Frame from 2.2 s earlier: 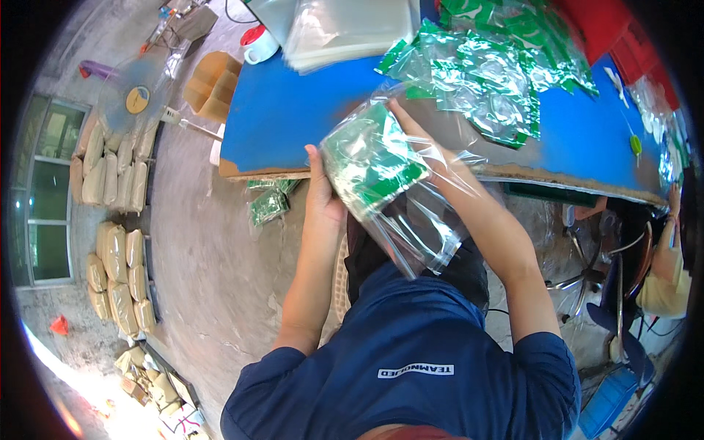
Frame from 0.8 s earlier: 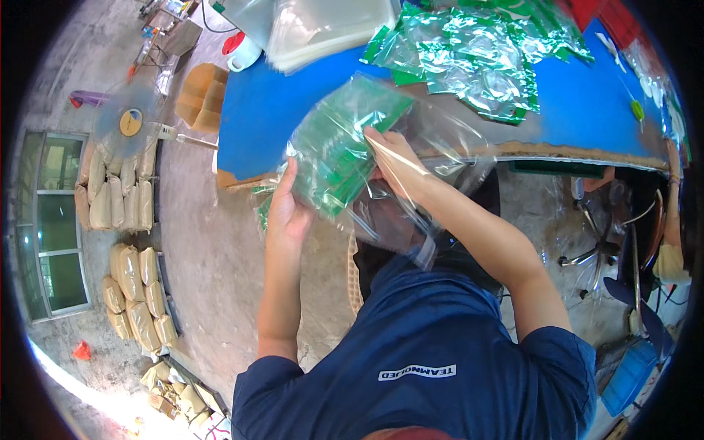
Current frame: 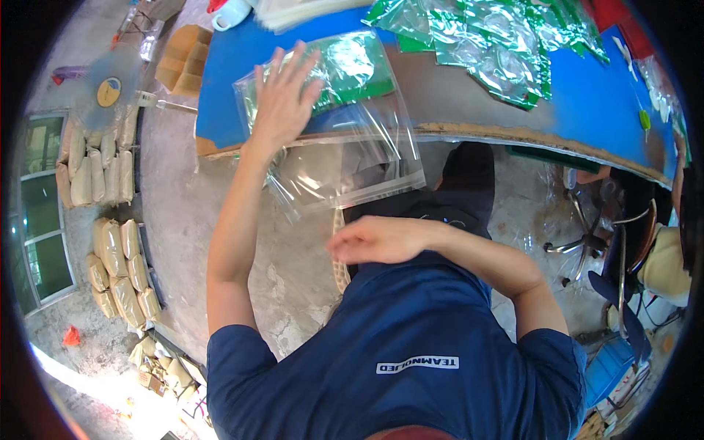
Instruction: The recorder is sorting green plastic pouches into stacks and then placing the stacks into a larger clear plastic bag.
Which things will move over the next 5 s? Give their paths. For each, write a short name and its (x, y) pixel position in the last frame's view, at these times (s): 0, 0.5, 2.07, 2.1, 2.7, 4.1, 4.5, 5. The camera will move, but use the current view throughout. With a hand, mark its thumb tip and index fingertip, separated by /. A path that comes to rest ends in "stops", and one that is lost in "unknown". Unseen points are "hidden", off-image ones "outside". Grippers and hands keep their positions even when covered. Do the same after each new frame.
large clear plastic bag: (330, 121) (300, 121) (255, 107) stops
stack of green pouches: (321, 79) (291, 84) (252, 76) stops
stack of green pouches: hidden hidden (343, 145) (348, 143) (367, 135) (379, 142) (378, 137) (363, 136)
green plastic pouch: hidden hidden hidden hidden (461, 55) (404, 125) hidden hidden
green plastic pouch: hidden hidden hidden hidden hidden hidden (477, 15) (444, 67)
left hand: (322, 84)/(316, 54) (289, 99)/(288, 71) (360, 174)/(349, 157) (363, 172)/(353, 153) (367, 157)/(368, 145) (369, 157)/(381, 144) (377, 167)/(372, 147) (366, 161)/(366, 144)
right hand: (338, 245)/(325, 236) (429, 63)/(437, 27) (415, 138)/(414, 117) (421, 131)/(422, 113) (445, 80)/(449, 66) (442, 152)/(419, 144) (460, 17)/outside (437, 96)/(452, 62)

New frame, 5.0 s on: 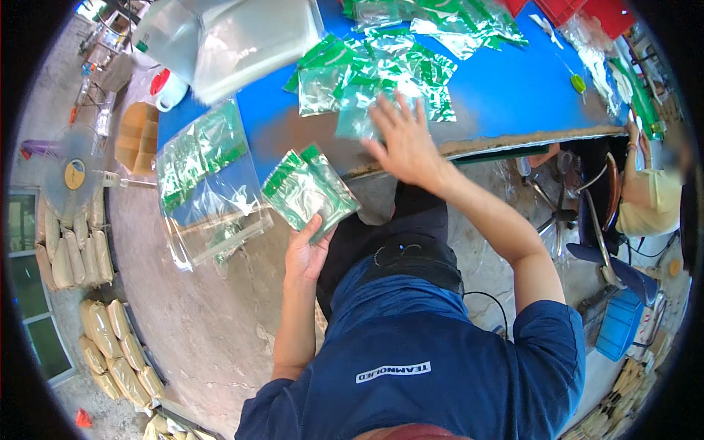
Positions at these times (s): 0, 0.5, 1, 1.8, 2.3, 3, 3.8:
stack of green pouches: (308, 192) (336, 194) (321, 184) (283, 207) (286, 201) (281, 213) (285, 198)
green plastic pouch: (365, 110) (361, 144) hidden hidden hidden hidden hidden
green plastic pouch: (321, 90) (321, 90) (321, 90) (323, 154) hidden hidden hidden
green plastic pouch: hidden hidden (381, 102) (381, 102) (368, 135) hidden hidden
green plastic pouch: hidden hidden hidden (340, 82) (340, 82) (321, 127) (304, 157)
left hand: (315, 215)/(313, 199) (340, 218)/(338, 199) (334, 209)/(329, 190) (290, 237)/(287, 213) (290, 236)/(287, 214) (290, 244)/(287, 215) (298, 225)/(291, 206)
right hand: (363, 140)/(372, 103) (386, 172)/(378, 148) (368, 185)/(350, 166) (329, 195)/(318, 161) (349, 185)/(342, 155) (329, 182)/(327, 141) (329, 189)/(321, 171)

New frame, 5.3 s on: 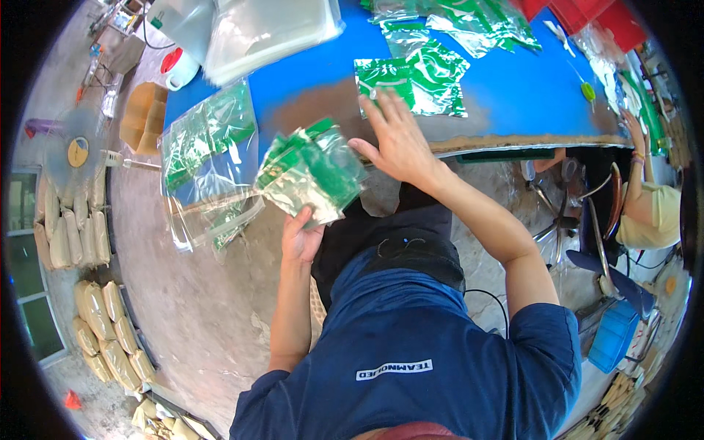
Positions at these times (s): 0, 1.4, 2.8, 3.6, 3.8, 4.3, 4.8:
green plastic pouch: (438, 66) (359, 115) hidden hidden hidden hidden hidden
green plastic pouch: (405, 40) (405, 40) (391, 21) (383, 80) (376, 80) (376, 106) hidden
left hand: (305, 211)/(302, 187) (315, 209)/(314, 189) (307, 225)/(313, 204) (308, 206)/(314, 189) (306, 197)/(316, 182) (304, 197)/(317, 183) (306, 224)/(304, 199)
right hand: (359, 150)/(361, 111) (366, 153)/(372, 137) (392, 34)/(406, 14) (381, 99)/(379, 92) (354, 99)/(363, 67) (398, 144)/(372, 128) (350, 114)/(357, 65)

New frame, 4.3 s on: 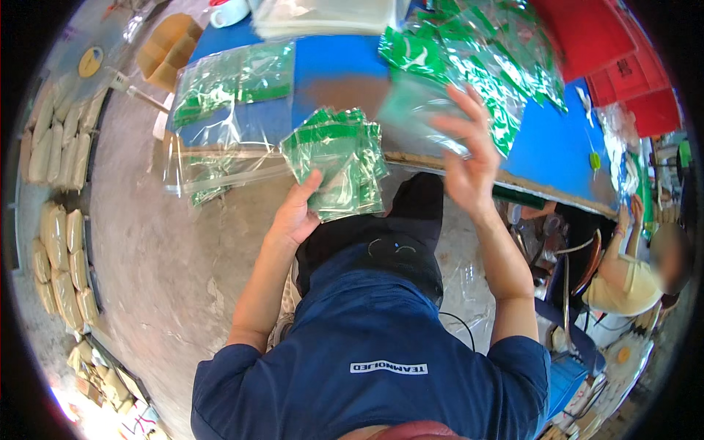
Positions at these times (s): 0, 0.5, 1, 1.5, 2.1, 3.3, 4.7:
stack of green pouches: (336, 163) (319, 166) (313, 163) (294, 170) (322, 161) (344, 161) (343, 190)
green plastic pouch: hidden (404, 75) (364, 132) hidden hidden hidden hidden
green plastic pouch: hidden (380, 71) (380, 71) (378, 150) hidden hidden hidden
green plastic pouch: hidden hidden hidden hidden (500, 132) (500, 132) (471, 158)
left hand: (320, 175)/(332, 166) (310, 203)/(311, 178) (298, 205)/(314, 181) (284, 212)/(299, 182) (305, 202)/(316, 181) (296, 167)/(345, 152) (306, 220)/(330, 192)
right hand: (431, 153)/(417, 131) (383, 111)/(405, 68) (385, 152)/(379, 145) (387, 161)/(383, 138) (417, 133)/(438, 112) (388, 175)/(371, 173) (477, 175)/(488, 151)

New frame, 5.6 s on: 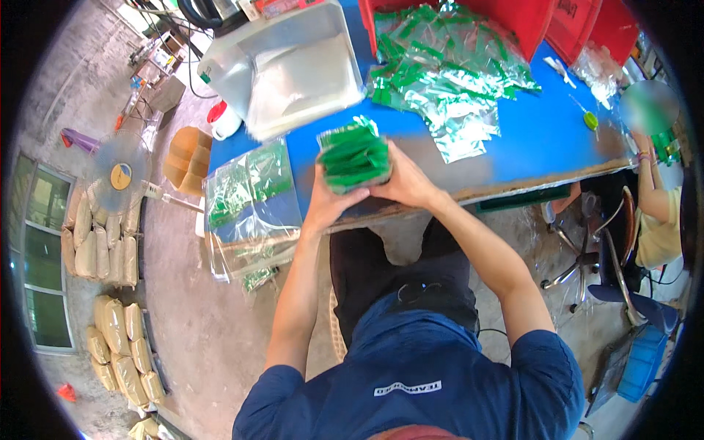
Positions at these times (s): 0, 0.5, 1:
right hand: (368, 193)/(376, 134) (364, 199)/(371, 137) (364, 197)/(373, 153)

